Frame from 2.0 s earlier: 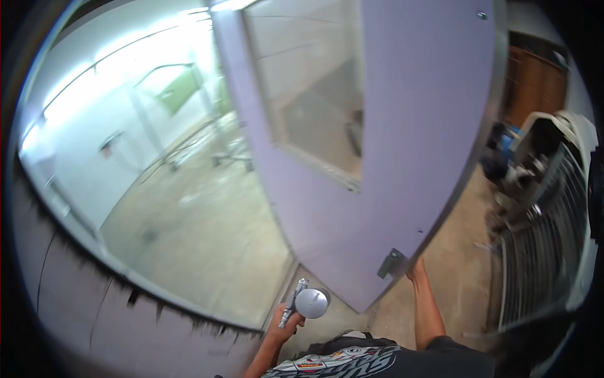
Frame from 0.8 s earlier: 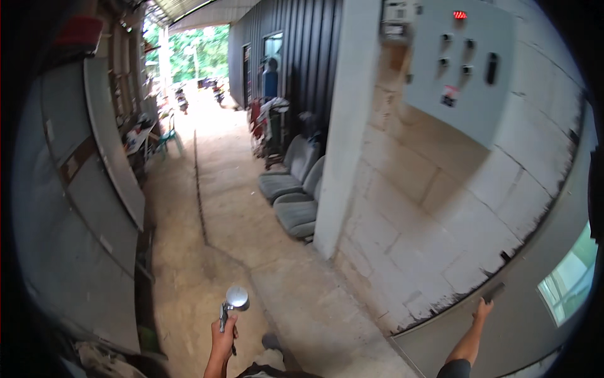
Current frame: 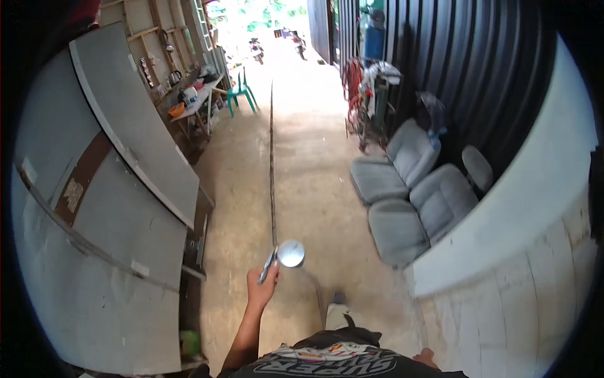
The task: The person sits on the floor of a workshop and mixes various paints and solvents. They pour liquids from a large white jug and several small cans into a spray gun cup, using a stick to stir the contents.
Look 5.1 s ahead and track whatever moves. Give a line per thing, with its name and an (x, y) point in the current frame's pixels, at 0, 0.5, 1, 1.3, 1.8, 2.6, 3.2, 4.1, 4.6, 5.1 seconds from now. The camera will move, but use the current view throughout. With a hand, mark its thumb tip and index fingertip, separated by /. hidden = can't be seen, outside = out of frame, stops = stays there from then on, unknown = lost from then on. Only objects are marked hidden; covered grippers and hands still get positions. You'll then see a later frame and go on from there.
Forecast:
metal spray gun with cup: (283, 257) (268, 194) (281, 104) (288, 94) (290, 75) (336, 63) (394, 59) (446, 73) (473, 88) (502, 110)
left hand: (276, 262)/(280, 277) (264, 197)/(267, 207) (278, 103)/(279, 109) (285, 95)/(287, 98) (289, 74)/(289, 78) (335, 63)/(332, 65) (393, 58)/(391, 59) (445, 71)/(443, 71) (472, 86)/(470, 87) (501, 108)/(500, 108)
right hand: (412, 351)/(415, 350) (345, 165)/(346, 169) (374, 206)/(374, 211) (357, 159)/(355, 162) (326, 93)/(327, 96) (362, 82)/(362, 85) (378, 100)/(375, 102) (424, 106)/(422, 105) (462, 120)/(460, 122) (472, 128)/(470, 129)

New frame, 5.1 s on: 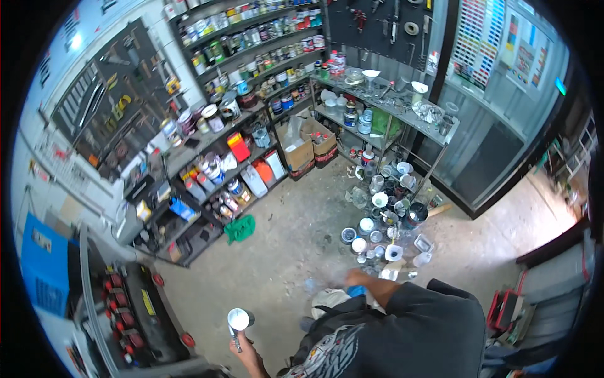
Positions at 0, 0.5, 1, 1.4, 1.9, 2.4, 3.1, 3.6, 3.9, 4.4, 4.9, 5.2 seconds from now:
metal spray gun with cup: (238, 324) (240, 211) (299, 131) (317, 102) (343, 83) (355, 91) (390, 122) (379, 161) (374, 174) (387, 172) (389, 169) (376, 152)
cup with blue-stained paper strainer: (371, 77) (371, 77) (371, 77) (371, 77) (365, 81) (361, 87) (389, 122) (375, 164) (368, 181) (378, 180) stops
dark flat stirring stick: hidden hidden hidden hidden hidden hidden (428, 132) (422, 215) (424, 230) (421, 222) stops
left hand: (238, 330)/(244, 338) (238, 217)/(237, 227) (294, 134)/(292, 143) (316, 104)/(312, 107) (344, 93)/(344, 91) (354, 111)/(355, 105) (376, 136)/(384, 129) (365, 167)/(372, 166) (360, 183)/(367, 178) (375, 176)/(379, 177) (369, 179)/(377, 175) (363, 163)/(367, 157)
right hand: (343, 281)/(346, 281) (357, 265)/(358, 266) (342, 166)/(346, 168) (366, 99)/(379, 97) (357, 99)/(365, 98) (360, 105)/(369, 99) (424, 119)/(423, 121) (426, 216)/(424, 218) (428, 230)/(428, 234) (394, 198)/(395, 199) (372, 180)/(383, 179) (374, 184)/(386, 184)

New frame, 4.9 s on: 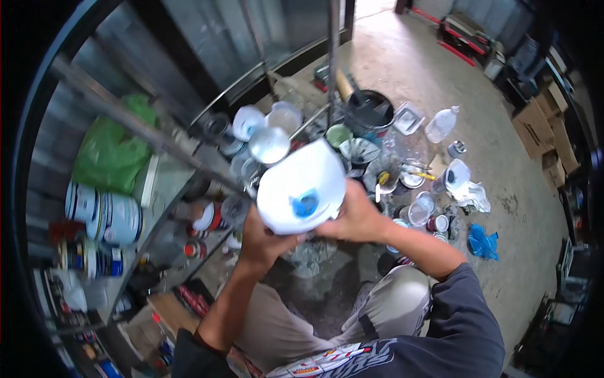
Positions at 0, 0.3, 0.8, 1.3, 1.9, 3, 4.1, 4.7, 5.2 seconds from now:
metal spray gun with cup: (265, 155) (198, 193) (130, 253) (138, 254) (159, 233) (248, 219) (333, 185) (285, 184) (274, 180)
cup with blue-stained paper strainer: (301, 191) (316, 191) (255, 262) (246, 262) stops
crumpled grey stained rag: (310, 255) (310, 255) (310, 255) (302, 257) (305, 270) (462, 223) stops
clear plastic cup: hidden (340, 226) (340, 226) (340, 226) (340, 226) (340, 226) (337, 229) (316, 236) (316, 236)
left hand: (299, 235)/(282, 200) (239, 254)/(215, 236) (184, 309)/(162, 290) (179, 306)/(161, 287) (195, 286)/(182, 268) (233, 245)/(247, 251) (328, 215)/(325, 241) (285, 205)/(296, 231) (275, 199)/(290, 220)
right hand: (313, 227)/(308, 182) (323, 219)/(325, 175) (265, 271)/(257, 245) (295, 254)/(292, 234) (298, 279)/(291, 263) (480, 205)/(484, 201) (345, 247)/(355, 225) (331, 240)/(333, 243) (333, 238)/(336, 234)

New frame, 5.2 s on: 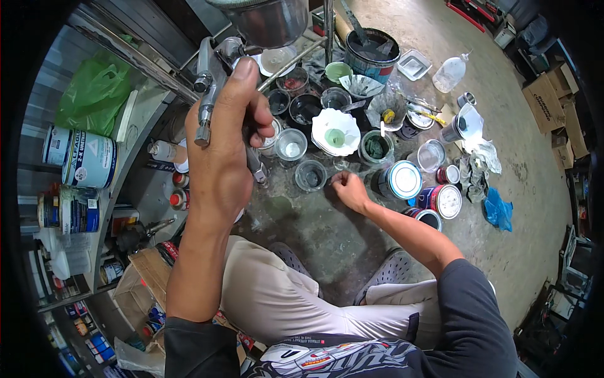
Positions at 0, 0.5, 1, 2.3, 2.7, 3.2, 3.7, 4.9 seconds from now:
metal spray gun with cup: (241, 47) (238, 45) (227, 47) (192, 60) (195, 56) (195, 59) (191, 58) (183, 60)
clear plastic cup with whitish bottom: (291, 145) (291, 145) (286, 146) (275, 161) (272, 154) (255, 161) (278, 149) (284, 144)
left hand: (238, 66)/(264, 109) (242, 66)/(260, 107) (233, 63)/(248, 99) (202, 74)/(217, 98) (205, 73)/(219, 100) (205, 71)/(218, 95) (204, 76)/(214, 99) (194, 74)/(204, 88)
right hand: (332, 183)/(335, 180) (313, 197)/(306, 158) (291, 169)/(287, 141) (290, 169)/(279, 135) (307, 160)/(291, 132) (309, 197)/(302, 176) (302, 158)/(292, 134) (308, 160)/(289, 122)

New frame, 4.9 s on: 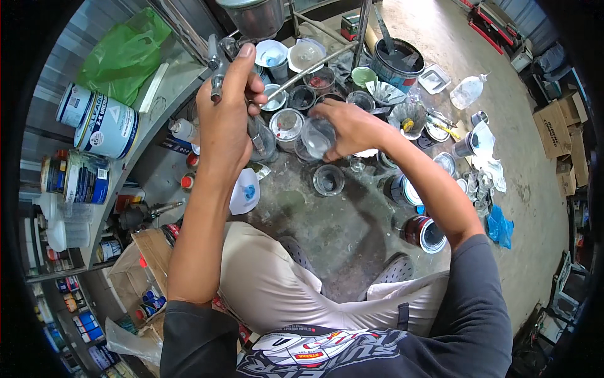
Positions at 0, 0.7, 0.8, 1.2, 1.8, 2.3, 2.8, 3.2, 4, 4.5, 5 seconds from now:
metal spray gun with cup: (238, 36) (247, 36) (246, 35) (239, 39) (206, 51) (197, 55) (262, 26) (274, 23) (233, 39) (282, 24) (252, 36)
clear plastic cup: (327, 180) (324, 183) (322, 183) (304, 140) (311, 147) stops
clear plastic cup with whitish bottom: (318, 136) (308, 149) stops
olive-stained paper strainer: (261, 171) (261, 171) (261, 171) (261, 171) (261, 171) (267, 172) (332, 146) (363, 134) (358, 137) (358, 137) hidden
grey-streaked paper strainer: (385, 93) (385, 93) (385, 93) (385, 93) (385, 93) (385, 93) (385, 93) (385, 93) (392, 87) (374, 107) (361, 132)
left hand: (248, 52)/(254, 67) (258, 51)/(263, 67) (256, 49)/(264, 73) (248, 54)/(254, 69) (214, 64)/(228, 89) (199, 70)/(211, 89) (270, 42)/(279, 72) (280, 44)/(285, 74) (236, 62)/(244, 87) (284, 46)/(288, 79) (252, 60)/(258, 90)
right hand: (331, 157)/(317, 118) (332, 201)/(322, 171) (330, 200)/(320, 166) (312, 162)/(308, 125) (283, 188)/(277, 176) (286, 189)/(287, 182) (357, 161)/(360, 158) (381, 143)/(381, 135) (400, 105)/(399, 102) (397, 129)/(392, 122) (395, 102)/(401, 92)

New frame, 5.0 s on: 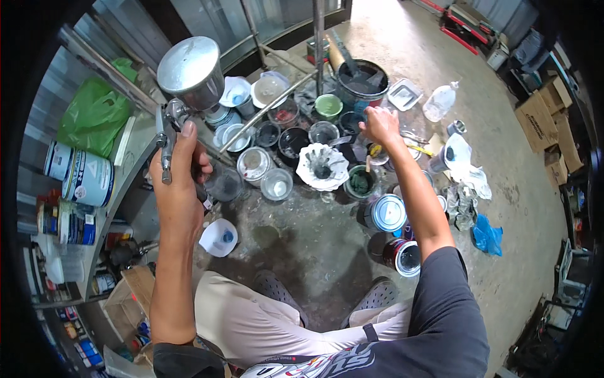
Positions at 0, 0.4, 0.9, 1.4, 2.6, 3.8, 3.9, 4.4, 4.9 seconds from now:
metal spray gun with cup: (184, 102) (153, 120) (175, 107) (150, 121) (153, 128) (156, 128) (154, 128) (187, 99) (168, 104)
clear plastic cup: (277, 184) (277, 184) (277, 184) (277, 184) (275, 221) (293, 238) (294, 238) (274, 226) (321, 255)
dark-stained plastic cup: (352, 124) (352, 120) (294, 138) (275, 176) (276, 212) (293, 237) (293, 237) (303, 155) (274, 179)
left hand: (186, 126)/(198, 151) (155, 142)/(170, 168) (179, 131)/(192, 159) (159, 138)/(177, 164) (168, 132)/(183, 162) (173, 133)/(186, 156) (172, 134)/(185, 157) (209, 133)/(203, 146) (189, 134)/(188, 151)
right hand: (360, 126)/(367, 116) (350, 131)/(364, 108) (313, 153)/(310, 107) (289, 191)/(280, 154) (297, 230)/(280, 187) (307, 251)/(300, 217) (308, 250)/(300, 216) (341, 164)/(319, 107) (281, 193)/(278, 151)

